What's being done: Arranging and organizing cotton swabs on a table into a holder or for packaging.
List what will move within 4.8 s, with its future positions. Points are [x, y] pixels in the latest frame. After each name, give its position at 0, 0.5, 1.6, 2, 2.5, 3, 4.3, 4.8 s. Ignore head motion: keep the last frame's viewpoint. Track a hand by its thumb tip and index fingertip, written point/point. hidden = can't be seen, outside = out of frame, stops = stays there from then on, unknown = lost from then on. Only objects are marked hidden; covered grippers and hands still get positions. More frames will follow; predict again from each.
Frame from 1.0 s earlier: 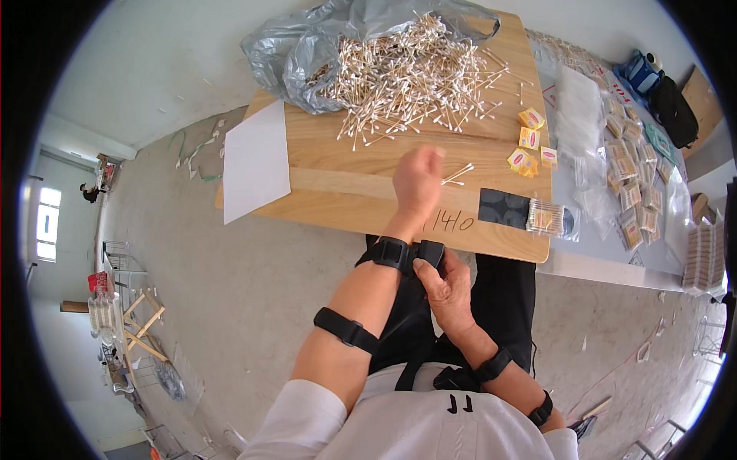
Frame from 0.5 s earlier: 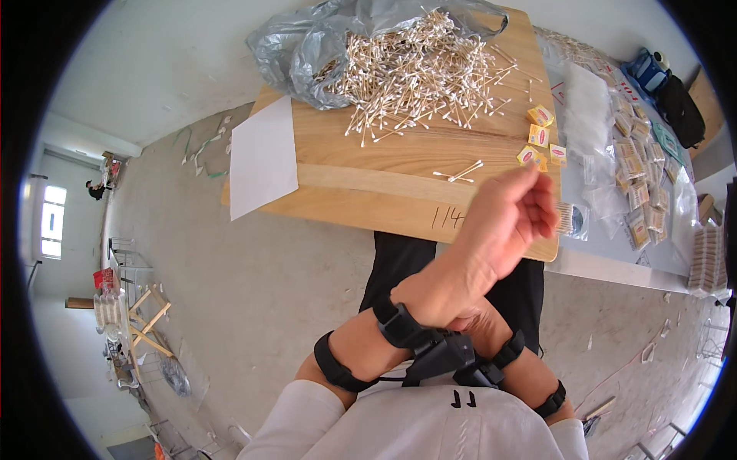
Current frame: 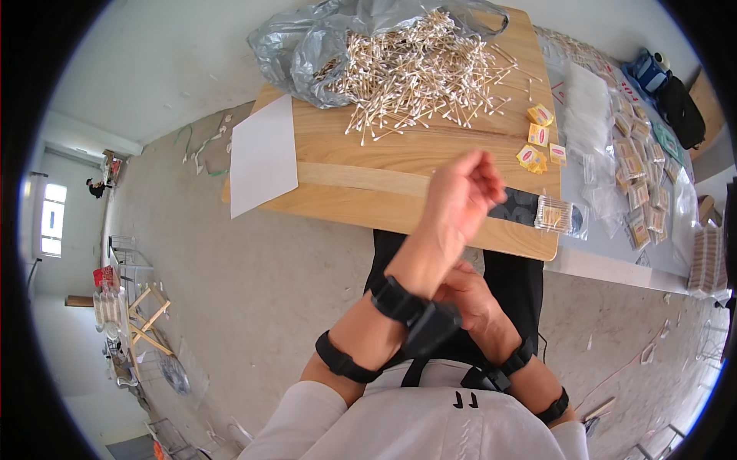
small bunch of cotton swabs: [470, 171] [470, 171] [470, 171] [470, 171] [470, 171] [458, 180] [479, 182] [466, 177]
left hand: [473, 148]/[484, 159] [431, 134]/[434, 142] [511, 251]/[509, 263] [543, 283]/[541, 285] [454, 201]/[451, 189] [441, 193]/[436, 189] [463, 212]/[465, 186] [389, 126]/[394, 113]
right hand: [432, 261]/[416, 263] [441, 242]/[431, 250] [549, 168]/[542, 169] [530, 159]/[531, 155] [503, 200]/[504, 194] [477, 197]/[481, 194] [493, 203]/[491, 189] [487, 197]/[490, 190]

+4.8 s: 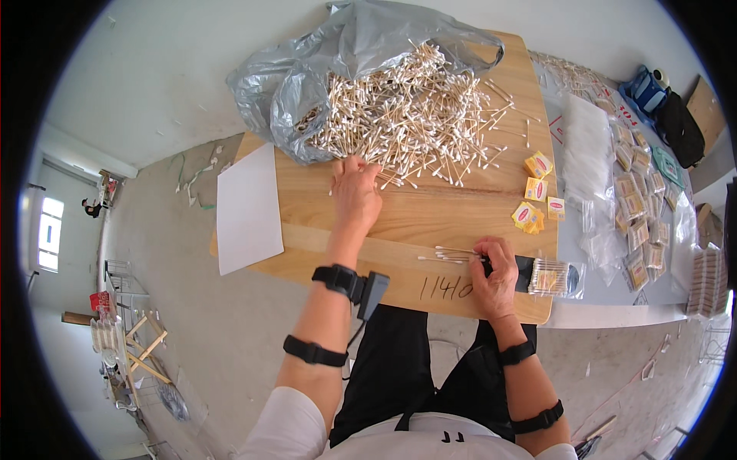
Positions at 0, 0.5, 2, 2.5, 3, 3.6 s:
small bunch of cotton swabs: [453, 255] [453, 255] [456, 255] [463, 256] [467, 257] [471, 257]
small bunch of cotton swabs: hidden [386, 192] [431, 210] [464, 235] [446, 235] [466, 245]
small bunch of cotton swabs: hidden hidden hidden hidden [380, 187] [459, 240]
left hand: [374, 182]/[378, 168] [399, 199]/[397, 198] [436, 230]/[424, 209] [448, 239]/[450, 227] [379, 193]/[390, 178] [451, 241]/[455, 235]

